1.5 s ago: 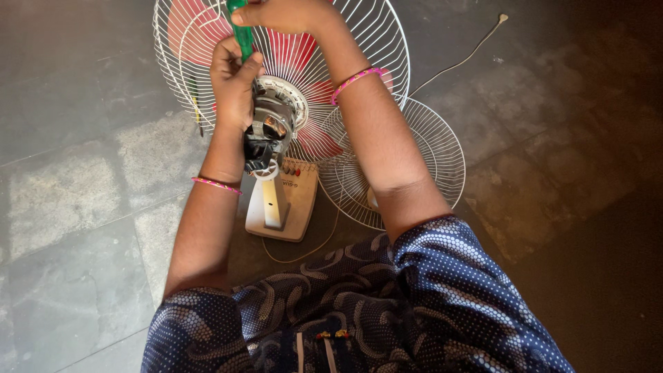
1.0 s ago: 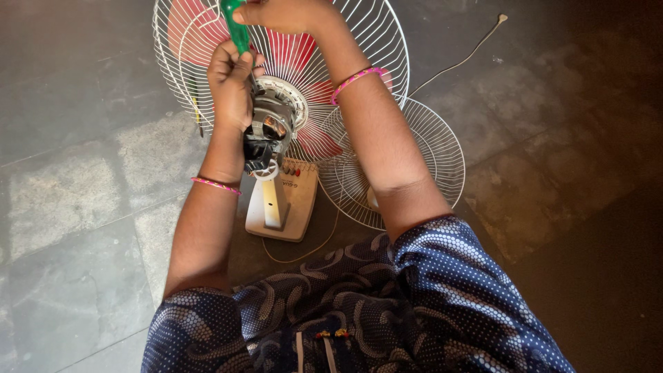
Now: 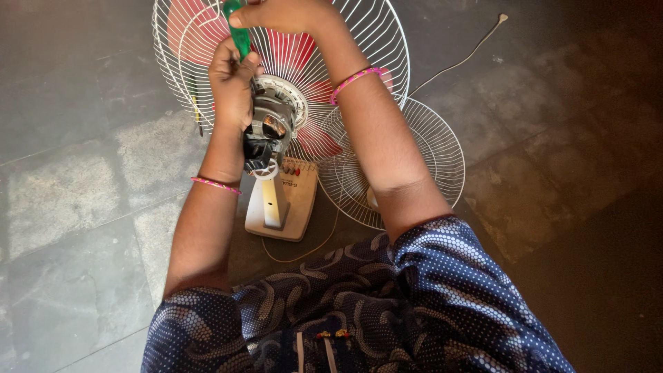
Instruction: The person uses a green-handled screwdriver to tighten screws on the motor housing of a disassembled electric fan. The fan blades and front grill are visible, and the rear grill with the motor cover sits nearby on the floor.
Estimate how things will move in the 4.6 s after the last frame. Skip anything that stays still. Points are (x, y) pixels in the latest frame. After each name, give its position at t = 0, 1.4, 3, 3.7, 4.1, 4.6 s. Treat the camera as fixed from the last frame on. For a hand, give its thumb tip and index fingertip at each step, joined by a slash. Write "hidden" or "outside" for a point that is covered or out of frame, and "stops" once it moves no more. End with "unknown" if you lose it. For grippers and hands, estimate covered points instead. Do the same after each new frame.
green-handled screwdriver: (241, 38) (242, 39) (244, 44) (240, 45) (234, 46) (259, 45)
left hand: (255, 53)/(248, 43) (252, 48)/(245, 47) (257, 48)/(251, 51) (251, 54)/(249, 46) (240, 53)/(238, 38) (252, 61)/(251, 56)
right hand: (229, 19)/(242, 14) (231, 22)/(248, 16) (238, 40)/(248, 13) (258, 58)/(253, 41) (249, 74)/(237, 60) (243, 66)/(251, 58)

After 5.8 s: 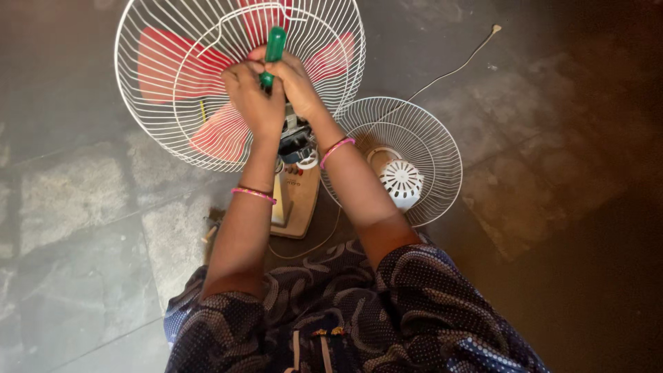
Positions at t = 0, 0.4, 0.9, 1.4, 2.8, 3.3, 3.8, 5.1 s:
green-handled screwdriver: (273, 54) (261, 62) (265, 58) (266, 57) (264, 51) (257, 49) (257, 51) (261, 54)
left hand: (277, 79)/(258, 70) (269, 78)/(256, 74) (274, 78)/(258, 77) (277, 77)/(259, 76) (268, 85)/(265, 79) (262, 86)/(258, 85) (262, 82)/(259, 82) (264, 86)/(260, 80)
right hand: (263, 61)/(253, 56) (260, 63)/(248, 60) (265, 60)/(254, 52) (266, 59)/(255, 53) (265, 51)/(266, 31) (252, 63)/(258, 41) (247, 67)/(252, 39) (251, 63)/(258, 36)

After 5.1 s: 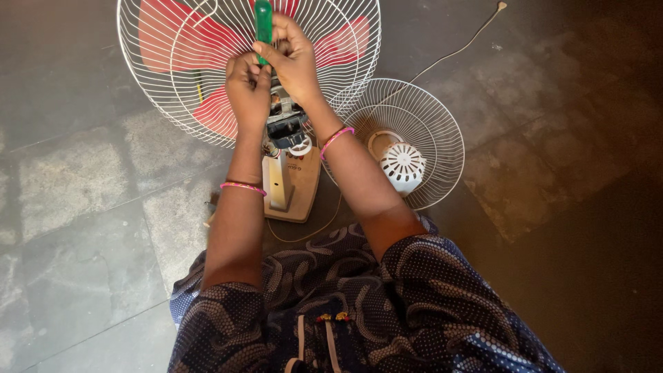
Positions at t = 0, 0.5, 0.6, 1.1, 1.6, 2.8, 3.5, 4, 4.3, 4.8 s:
left hand: (267, 67)/(263, 61) (263, 66)/(260, 62) (265, 66)/(262, 62) (263, 68)/(261, 64) (265, 67)/(262, 62) (262, 68)/(256, 57) (261, 68)/(256, 56) (257, 68)/(257, 55) (251, 73)/(256, 54) (247, 77)/(254, 52)

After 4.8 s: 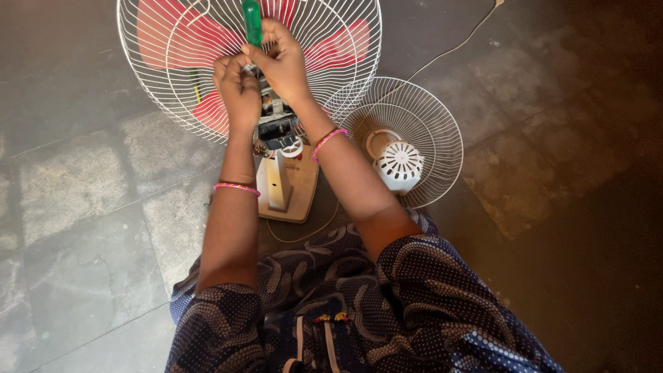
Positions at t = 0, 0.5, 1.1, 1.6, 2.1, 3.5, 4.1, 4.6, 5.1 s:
left hand: (247, 79)/(254, 54) (249, 79)/(257, 59) (263, 66)/(256, 55) (255, 40)/(253, 49) (260, 54)/(257, 60) (260, 59)/(255, 63) (259, 58)/(250, 67) (258, 61)/(251, 61) (260, 60)/(253, 62)
right hand: (244, 45)/(250, 24) (249, 44)/(259, 22) (251, 34)/(250, 11) (244, 37)/(255, 24) (246, 43)/(247, 26) (247, 50)/(256, 47) (243, 48)/(255, 47) (240, 38)/(258, 36) (243, 40)/(259, 31)

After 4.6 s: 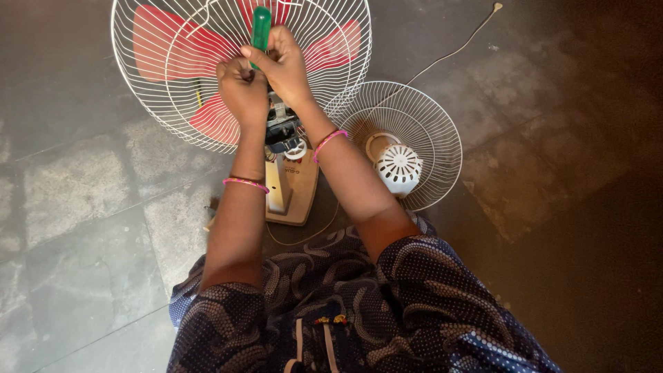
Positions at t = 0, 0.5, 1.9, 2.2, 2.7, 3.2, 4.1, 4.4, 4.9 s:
right hand: (241, 44)/(259, 42) (244, 46)/(260, 37) (249, 42)/(272, 40) (257, 39)/(260, 33) (242, 47)/(258, 43) (248, 49)/(250, 39) (253, 48)/(254, 40) (253, 51)/(254, 51) (256, 46)/(270, 36)

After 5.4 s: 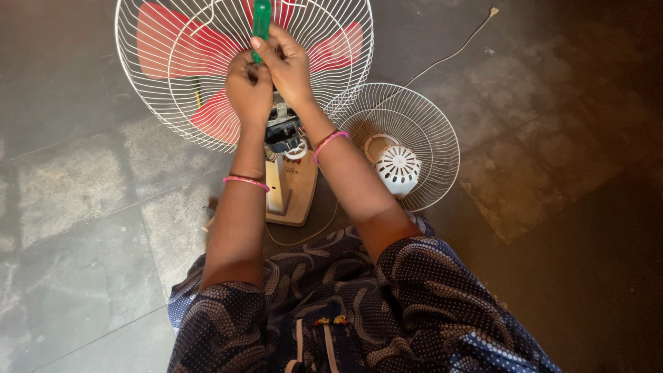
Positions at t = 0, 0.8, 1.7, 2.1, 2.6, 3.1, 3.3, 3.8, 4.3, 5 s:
green-handled screwdriver: (261, 31) (255, 34) (248, 36) (248, 33) (250, 35) (245, 38) (246, 38) (251, 36) (254, 36) (256, 41)
left hand: (266, 60)/(260, 51) (263, 58)/(251, 56) (259, 56)/(250, 54) (259, 54)/(251, 54) (259, 57)/(253, 51) (255, 58)/(249, 56) (257, 56)/(247, 56) (258, 53)/(251, 52) (261, 56)/(251, 52) (262, 57)/(249, 62)
right hand: (252, 39)/(253, 21) (244, 45)/(258, 40) (244, 52)/(248, 49) (248, 51)/(247, 42) (245, 52)/(244, 43) (242, 55)/(242, 35) (242, 51)/(244, 32) (250, 50)/(246, 24) (248, 46)/(249, 31) (245, 49)/(254, 33)

